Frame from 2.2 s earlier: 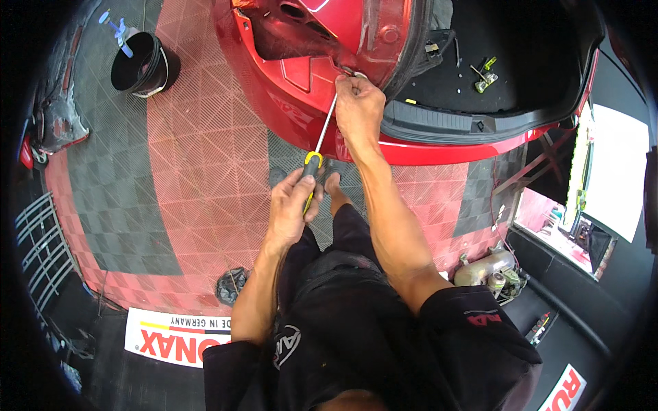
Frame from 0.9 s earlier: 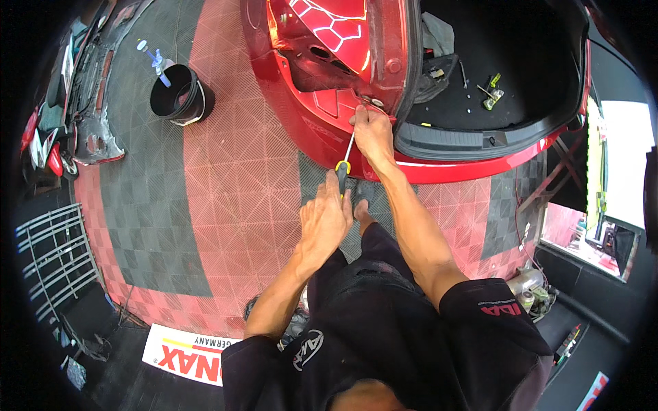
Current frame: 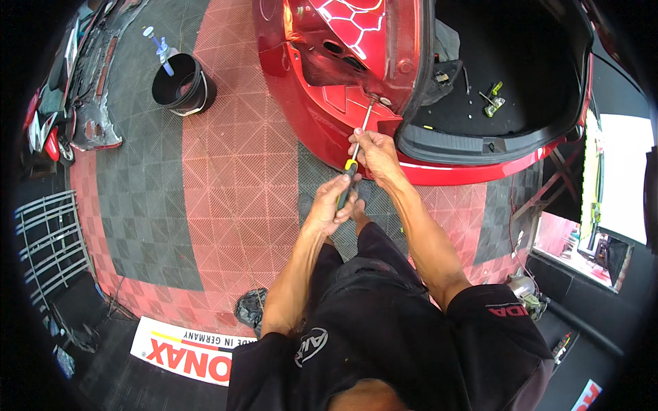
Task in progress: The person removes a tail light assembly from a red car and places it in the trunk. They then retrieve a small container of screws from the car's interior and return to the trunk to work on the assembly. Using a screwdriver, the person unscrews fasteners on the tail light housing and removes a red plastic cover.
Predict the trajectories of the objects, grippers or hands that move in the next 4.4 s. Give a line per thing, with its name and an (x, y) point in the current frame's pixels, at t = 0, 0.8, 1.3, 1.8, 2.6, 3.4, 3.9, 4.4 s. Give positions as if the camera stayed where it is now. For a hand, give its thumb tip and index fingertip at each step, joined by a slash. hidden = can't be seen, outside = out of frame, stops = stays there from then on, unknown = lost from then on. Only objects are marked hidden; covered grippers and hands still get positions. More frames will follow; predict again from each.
yellow and black screwdriver: (354, 159) (355, 159) (353, 153) (353, 160) (340, 156) (343, 149) stops
left hand: (350, 180)/(349, 174) (351, 179)/(340, 154) (352, 177)/(342, 169) (349, 169)/(352, 173) (355, 143)/(352, 155) (354, 138)/(349, 149) (357, 134)/(351, 144) (355, 128)/(352, 141)
right hand: (356, 127)/(348, 139) (365, 116)/(349, 131) (364, 122)/(352, 136) (343, 188)/(363, 175) (339, 172)/(328, 170) (348, 169)/(325, 163) (341, 166)/(334, 165) (345, 169)/(322, 169)

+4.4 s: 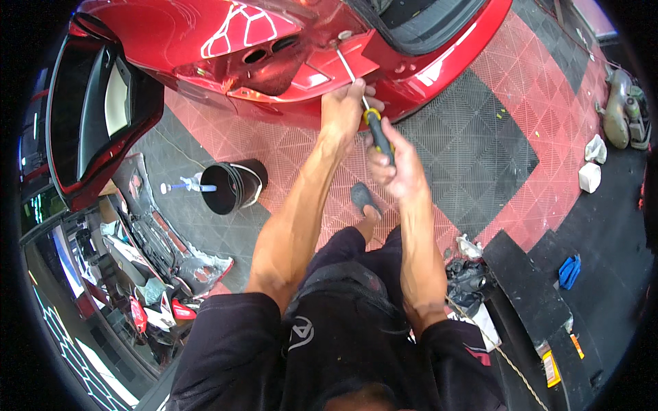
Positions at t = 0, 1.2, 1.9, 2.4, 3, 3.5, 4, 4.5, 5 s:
yellow and black screwdriver: (369, 110) (371, 111) (367, 106) (443, 109) outside outside stops
left hand: (358, 81)/(369, 92) (359, 76)/(373, 89) (356, 80)/(363, 84) (450, 101)/(447, 93) outside (355, 8)/(350, 22) (375, 6)/(382, 12) outside (535, 13)/outside
right hand: (388, 120)/(370, 141) (372, 125)/(374, 132) (378, 134)/(382, 152) (531, 155)/(522, 155) (539, 219)/(537, 226) outside outside outside outside

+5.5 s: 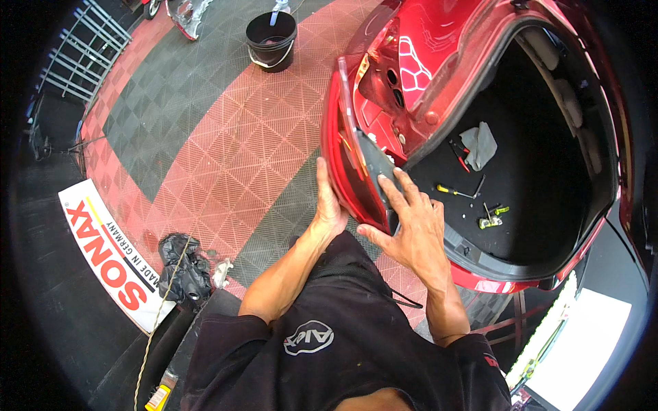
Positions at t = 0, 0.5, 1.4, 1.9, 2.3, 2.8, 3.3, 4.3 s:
red tail light assembly with black backing: (359, 156) (370, 102) (380, 83) (383, 81) (384, 80) (383, 82) (386, 77) (387, 88)
left hand: (315, 159)/(356, 150) (356, 120)/(344, 106) (346, 85)/(354, 91) (351, 89)/(349, 88) (350, 88)/(345, 90) (351, 79)/(355, 88) (361, 74)/(346, 70) (372, 84)/(364, 65)
right hand: (364, 232)/(387, 181) (362, 163)/(380, 132) (358, 130)/(381, 106) (367, 133)/(389, 109) (371, 133)/(394, 112) (372, 146)/(400, 129) (375, 135)/(395, 127) (389, 159)/(407, 153)

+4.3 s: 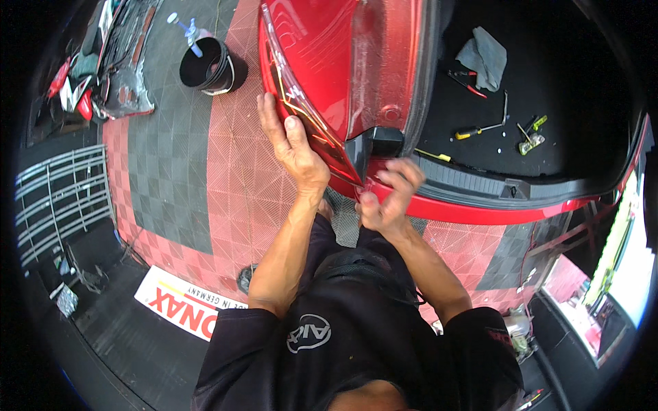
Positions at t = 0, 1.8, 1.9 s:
left hand: (291, 119)/(271, 94) (282, 171)/(255, 161) (285, 175)/(250, 170)
right hand: (361, 196)/(383, 172) (439, 138)/(437, 136) (432, 135)/(428, 134)

